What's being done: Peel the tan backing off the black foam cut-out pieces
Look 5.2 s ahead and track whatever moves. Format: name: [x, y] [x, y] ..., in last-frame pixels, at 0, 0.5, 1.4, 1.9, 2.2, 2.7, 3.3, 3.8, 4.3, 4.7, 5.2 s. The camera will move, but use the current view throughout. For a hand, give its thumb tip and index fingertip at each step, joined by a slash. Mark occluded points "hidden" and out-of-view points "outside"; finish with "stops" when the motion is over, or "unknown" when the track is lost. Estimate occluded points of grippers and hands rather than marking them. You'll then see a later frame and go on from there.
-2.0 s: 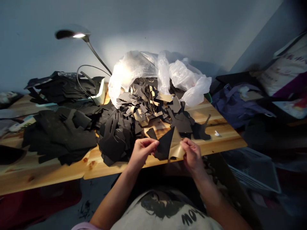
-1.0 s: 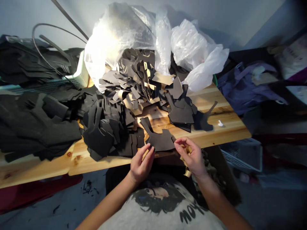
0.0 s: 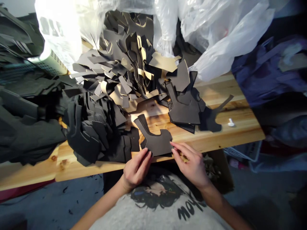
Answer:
black foam cut-out piece: [157, 142] [156, 143] [156, 145] [156, 145] [156, 144] [157, 144] [157, 144] [156, 144] [154, 144] [148, 145] [148, 145]
right hand: [174, 150]/[169, 144] [174, 150]/[168, 143] [171, 158]/[164, 151] [174, 157]/[167, 151] [173, 156]/[166, 149] [173, 155]/[167, 150] [169, 152]/[167, 142] [165, 150]/[169, 136] [162, 144]/[160, 136] [151, 141]/[146, 139] [151, 140]/[147, 136]

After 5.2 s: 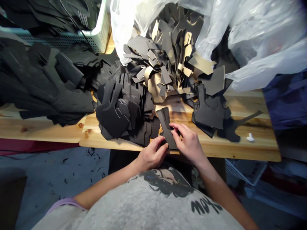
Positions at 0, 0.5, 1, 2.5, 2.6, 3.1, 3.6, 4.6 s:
black foam cut-out piece: [168, 135] [168, 137] [168, 136] [176, 134] [176, 134] [198, 122] [211, 113] [220, 113]
left hand: [165, 151]/[168, 145] [166, 154]/[170, 147] [166, 152]/[167, 146] [163, 146]/[170, 140] [162, 147]/[172, 140] [165, 136]/[168, 124] [174, 139]/[177, 131] [176, 131]/[171, 124]
right hand: [173, 131]/[169, 127] [171, 132]/[170, 132] [171, 131]/[169, 130] [197, 135]/[194, 135] [193, 141]/[190, 136] [219, 140]/[211, 129] [213, 109]/[207, 105] [186, 150]/[178, 147]

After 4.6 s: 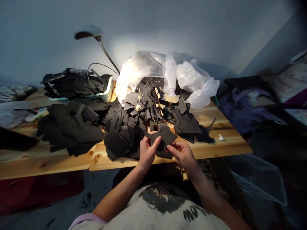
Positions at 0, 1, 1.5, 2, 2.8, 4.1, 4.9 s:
black foam cut-out piece: [163, 135] [160, 137] [169, 147] [169, 147] [166, 146] [167, 152] [168, 154]
tan backing sheet: hidden [221, 145] [189, 157] [188, 157] [182, 154] [171, 138] [170, 134]
left hand: [159, 136]/[157, 134] [156, 142]/[150, 146] [159, 154]/[160, 152] [163, 156]/[162, 154] [160, 155]/[160, 154] [161, 159]/[161, 157] [160, 160]/[161, 158]
right hand: [166, 146]/[165, 149] [227, 145]/[229, 150] [180, 153]/[184, 153] [179, 154]/[179, 153] [176, 151]/[173, 147] [166, 136]/[166, 133] [165, 133]/[166, 133]

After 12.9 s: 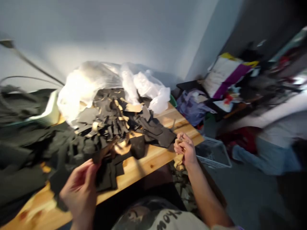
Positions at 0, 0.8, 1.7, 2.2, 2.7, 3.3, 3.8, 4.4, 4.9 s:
black foam cut-out piece: hidden [110, 164] [136, 172] [137, 168] [136, 169] [136, 169] [135, 171] stops
tan backing sheet: [179, 159] hidden [157, 175] [156, 168] [154, 168] [153, 169] hidden hidden hidden
thin black fabric cut-out: [138, 147] [137, 171] hidden hidden hidden hidden hidden hidden hidden
right hand: [175, 140]/[177, 141] [142, 160]/[137, 151] [149, 172]/[151, 170] [148, 168]/[146, 164] [148, 168]/[144, 164] [147, 168]/[144, 165] [129, 161]/[126, 158] [128, 163]/[128, 163] [129, 163]/[128, 162]

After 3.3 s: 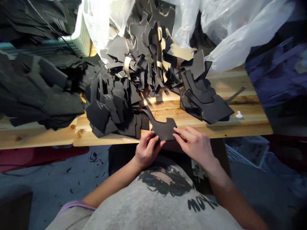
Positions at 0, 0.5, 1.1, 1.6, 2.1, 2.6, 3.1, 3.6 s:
black foam cut-out piece: [163, 129] [161, 131] [160, 132] [160, 132] [159, 132] [157, 133] [160, 131] [167, 129]
left hand: [162, 142]/[159, 138] [162, 143]/[159, 139] [161, 144]/[158, 140] [160, 142]/[157, 140] [160, 143]/[157, 140] [159, 144]/[155, 137] [159, 144]/[157, 142] [164, 142]/[166, 126]
right hand: [175, 134]/[172, 129] [157, 119]/[154, 114] [155, 120]/[155, 120] [157, 121]/[155, 119] [156, 122]/[155, 117] [157, 122]/[154, 120] [166, 121]/[162, 118] [177, 141]/[171, 131]

